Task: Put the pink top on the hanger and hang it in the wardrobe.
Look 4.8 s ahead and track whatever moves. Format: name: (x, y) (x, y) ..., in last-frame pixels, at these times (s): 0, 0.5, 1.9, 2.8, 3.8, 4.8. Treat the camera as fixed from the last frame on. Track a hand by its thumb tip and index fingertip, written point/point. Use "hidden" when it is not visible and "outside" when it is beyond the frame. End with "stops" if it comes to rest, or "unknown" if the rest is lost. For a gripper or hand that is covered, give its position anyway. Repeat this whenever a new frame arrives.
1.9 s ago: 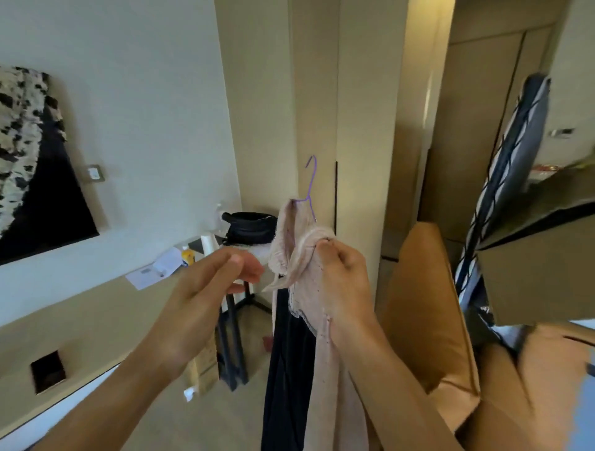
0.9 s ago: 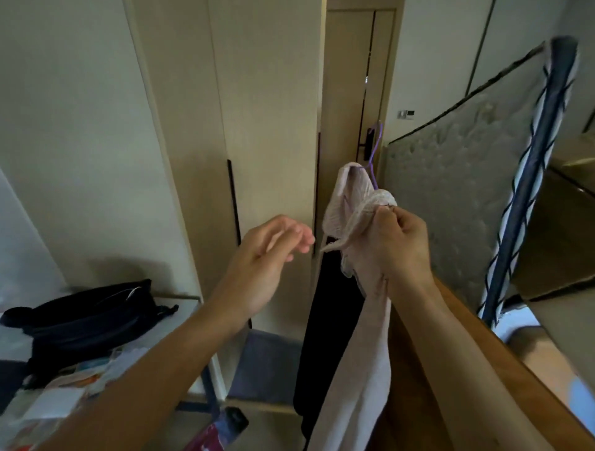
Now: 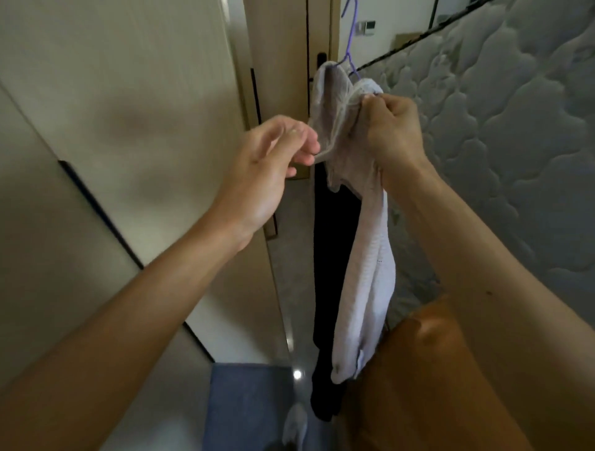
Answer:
pink and black top on a purple hanger: (351, 228) (336, 160) (260, 91) (148, 63) (102, 63) (116, 90)
left hand: (302, 131)/(317, 145) (301, 84)/(313, 96) (251, 36)/(253, 43) outside/(155, 2) outside outside
right hand: (371, 98)/(374, 121) (344, 62)/(345, 71) (257, 25)/(256, 29) outside outside outside

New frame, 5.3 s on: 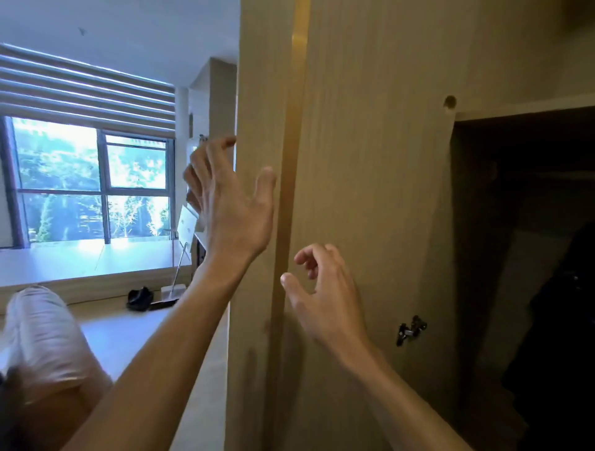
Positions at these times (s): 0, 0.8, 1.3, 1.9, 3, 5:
light wood wardrobe door: (339, 214) (363, 211) (564, 213) (553, 232) hidden outside
left hand: (265, 167)/(236, 141) (303, 134)/(330, 159) outside outside unknown
right hand: (281, 270)/(294, 259) (252, 295)/(304, 251) outside outside unknown

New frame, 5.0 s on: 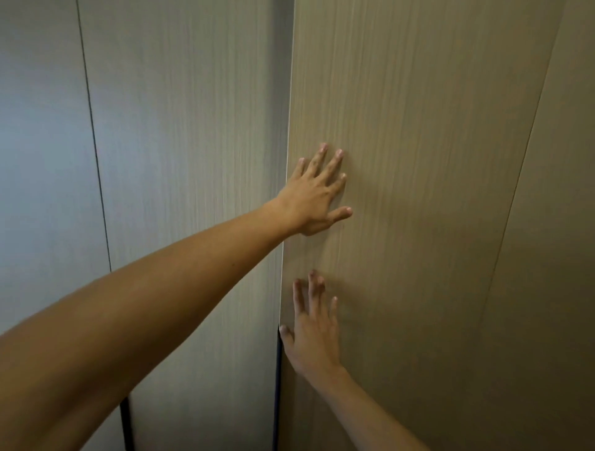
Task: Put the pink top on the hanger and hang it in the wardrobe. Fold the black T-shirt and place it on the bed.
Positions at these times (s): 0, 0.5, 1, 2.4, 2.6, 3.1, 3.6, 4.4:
light wood wardrobe door: (400, 223) (388, 226) (363, 232) hidden hidden hidden hidden hidden
left hand: (350, 209)/(344, 171) (338, 203)/(337, 172) (305, 200)/(304, 174) outside outside outside outside unknown

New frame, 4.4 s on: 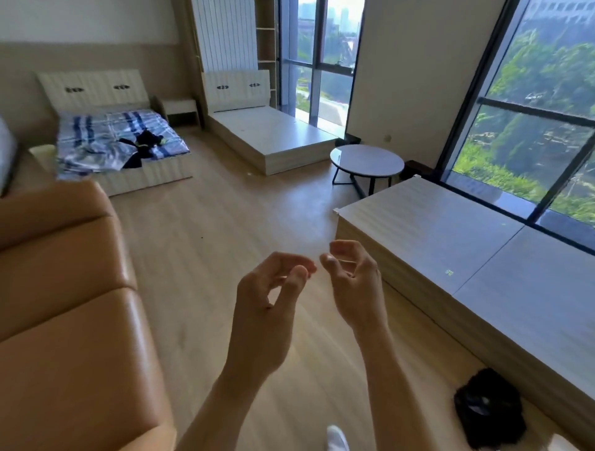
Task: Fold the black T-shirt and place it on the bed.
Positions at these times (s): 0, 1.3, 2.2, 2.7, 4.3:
left hand: (297, 265)/(316, 267) (178, 87)/(183, 91) (119, 62)/(123, 62) (110, 60)/(114, 61) (140, 142)/(139, 143)
right hand: (325, 250)/(330, 241) (187, 111)/(188, 110) (130, 74)/(131, 74) (121, 73)/(122, 73) (139, 132)/(143, 128)

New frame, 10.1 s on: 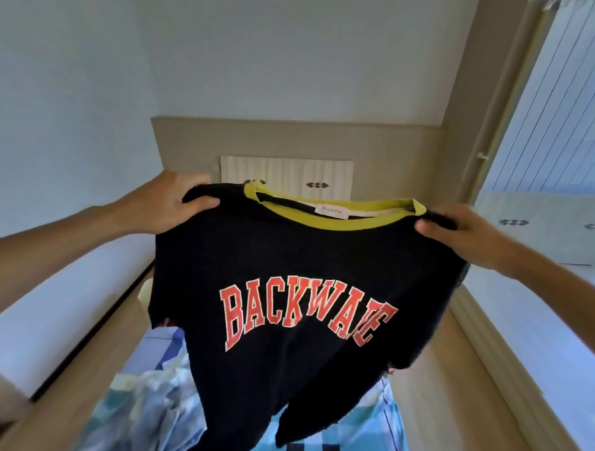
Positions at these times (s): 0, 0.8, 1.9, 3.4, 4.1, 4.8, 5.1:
black T-shirt with red lettering: (302, 316) (306, 351) (300, 387) (295, 388) (298, 390) (301, 396) (299, 401)
left hand: (226, 194)/(205, 207) (260, 295)/(251, 297) (298, 376)/(292, 359) (231, 348)/(214, 344) (284, 339)/(282, 332) (277, 338)/(276, 336) (278, 335)/(273, 335)
right hand: (414, 222)/(414, 237) (352, 293)/(351, 300) (356, 341)/(373, 343) (308, 364)/(315, 352) (310, 359)/(315, 347) (325, 339)/(327, 336) (330, 339)/(333, 338)

